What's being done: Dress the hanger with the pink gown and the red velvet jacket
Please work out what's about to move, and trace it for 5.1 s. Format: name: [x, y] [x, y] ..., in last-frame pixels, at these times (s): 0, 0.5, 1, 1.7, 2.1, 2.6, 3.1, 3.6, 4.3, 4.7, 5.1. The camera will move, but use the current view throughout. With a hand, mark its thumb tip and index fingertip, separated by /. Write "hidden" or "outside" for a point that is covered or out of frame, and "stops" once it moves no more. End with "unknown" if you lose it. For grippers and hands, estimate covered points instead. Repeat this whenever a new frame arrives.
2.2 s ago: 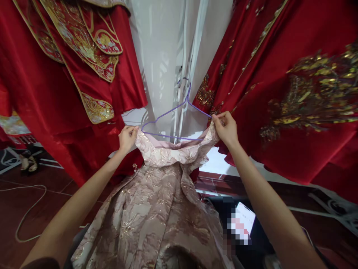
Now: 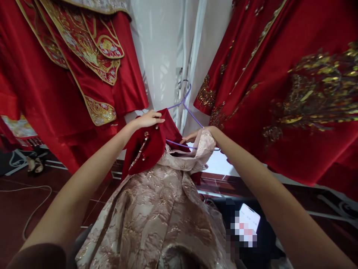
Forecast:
red velvet jacket: [157, 140] [158, 140] [170, 138] [180, 135] [181, 134] [181, 136] [178, 143] stops
purple wire hanger: [183, 123] [184, 124] [182, 124] [181, 122] [182, 121] [183, 122] [181, 105] stops
left hand: [165, 121]/[158, 124] [165, 122]/[159, 124] [163, 122]/[159, 124] [165, 124]/[163, 124] [165, 125]/[163, 125] [164, 126]/[162, 126] [164, 127]/[161, 126] [165, 128]/[162, 128] [178, 142]/[178, 140] [180, 144]/[175, 142] [175, 145]/[177, 144]

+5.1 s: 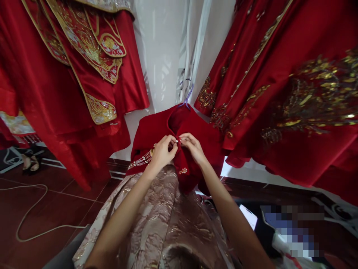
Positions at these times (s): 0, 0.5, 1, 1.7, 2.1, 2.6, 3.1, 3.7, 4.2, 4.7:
left hand: [176, 145]/[178, 144] [177, 145]/[175, 144] [175, 145]/[174, 145] [176, 145]/[175, 146] [173, 161]/[176, 147] [158, 165]/[162, 158] [181, 186]/[184, 174] [157, 159]/[157, 155] [152, 158]/[149, 154] [144, 151]/[144, 149]
right hand: [182, 141]/[180, 139] [179, 141]/[179, 138] [179, 141]/[177, 136] [178, 143]/[177, 136] [177, 163]/[184, 147] [209, 153]/[212, 150] [178, 166]/[177, 161] [174, 163]/[172, 157] [174, 164]/[172, 161] [174, 164]/[173, 161]

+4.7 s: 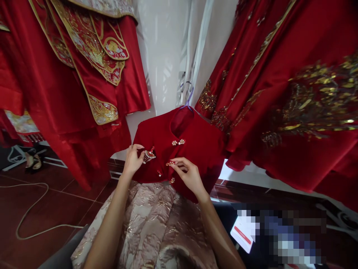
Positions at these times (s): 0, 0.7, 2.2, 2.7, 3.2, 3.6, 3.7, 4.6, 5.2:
left hand: [144, 152]/[144, 150] [153, 153]/[151, 150] [155, 156]/[153, 153] [162, 176]/[156, 172] [160, 177]/[156, 172] [161, 176]/[160, 175] [161, 178]/[160, 175] [161, 178]/[160, 174] [160, 177]/[158, 173]
right hand: [173, 166]/[172, 163] [173, 165]/[172, 163] [163, 152]/[162, 149] [169, 173]/[169, 168] [168, 180]/[170, 176] [165, 176]/[170, 176] [164, 174]/[168, 175] [164, 174]/[167, 175] [167, 175]/[168, 172]

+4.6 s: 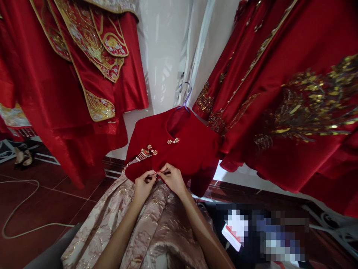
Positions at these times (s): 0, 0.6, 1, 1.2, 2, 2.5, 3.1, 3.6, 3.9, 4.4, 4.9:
left hand: [156, 176]/[156, 173] [156, 176]/[153, 172] [158, 177]/[157, 172] [157, 176]/[157, 173] [157, 176]/[155, 175] [155, 172]/[155, 171] [153, 152]/[155, 151] [172, 147]/[172, 144] [176, 145]/[175, 143] [174, 141]/[174, 142] [160, 131]/[164, 118]
right hand: [159, 173]/[162, 174] [163, 174]/[164, 171] [168, 169]/[166, 170] [162, 173]/[162, 171] [160, 174]/[161, 173] [163, 177]/[162, 174] [166, 179]/[165, 177] [174, 184]/[173, 181] [177, 186]/[175, 183] [177, 159]/[178, 159] [167, 134]/[187, 133]

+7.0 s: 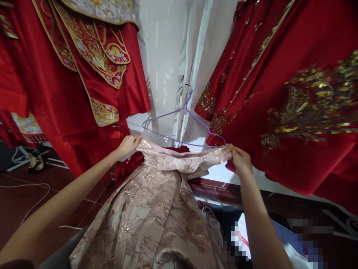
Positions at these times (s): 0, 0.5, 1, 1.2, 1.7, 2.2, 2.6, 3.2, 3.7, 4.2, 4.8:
pink brocade gown: [158, 205] [163, 207] [161, 208] [160, 209] [160, 207] [158, 206] [158, 204] [155, 207] [155, 203] [158, 205] [157, 212]
red velvet jacket: [129, 166] [129, 166] [129, 166] [129, 166] [129, 166] [129, 166] [129, 166] [131, 162] [135, 144] [150, 148] [163, 140]
left hand: [143, 137]/[141, 145] [182, 139]/[181, 146] [170, 142]/[165, 149] [173, 143]/[168, 150] [176, 140]/[175, 143] [139, 132]/[139, 138] [155, 119]/[153, 128] [129, 161]/[130, 154] [145, 116]/[143, 119] [185, 114]/[183, 114] [167, 124]/[163, 126]
right hand: [229, 146]/[227, 148] [231, 156]/[227, 159] [237, 152]/[231, 154] [230, 141]/[226, 144] [213, 125]/[213, 127] [214, 123]/[215, 126] [212, 124]/[214, 128] [211, 125]/[213, 129] [211, 126]/[213, 128] [208, 121]/[210, 131] [198, 124]/[204, 122]

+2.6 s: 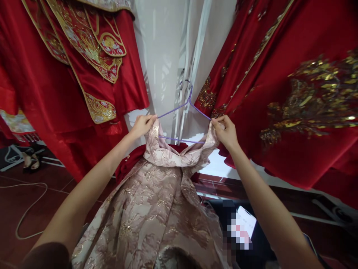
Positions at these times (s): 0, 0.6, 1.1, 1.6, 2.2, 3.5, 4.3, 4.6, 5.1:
pink brocade gown: [160, 203] [157, 206] [157, 201] [160, 204] [158, 211] stops
red velvet jacket: [130, 161] [129, 160] [133, 142] [150, 145] [162, 137] [180, 143] [178, 147] stops
purple wire hanger: [187, 120] [185, 119] [185, 120] [185, 122] [184, 122] [188, 123] [185, 106] stops
left hand: [154, 115]/[152, 125] [128, 159]/[129, 152] [143, 112]/[142, 115] [185, 109]/[183, 110] [166, 120]/[162, 123] [171, 126]/[168, 127] [177, 145]/[179, 139] [180, 143]/[175, 138] [178, 145]/[179, 143]
right hand: [213, 120]/[214, 124] [211, 121]/[213, 124] [211, 122]/[213, 124] [209, 117]/[210, 127] [198, 119]/[204, 118] [217, 130]/[216, 131] [181, 142]/[183, 140] [185, 144]/[188, 141] [183, 144]/[184, 140]

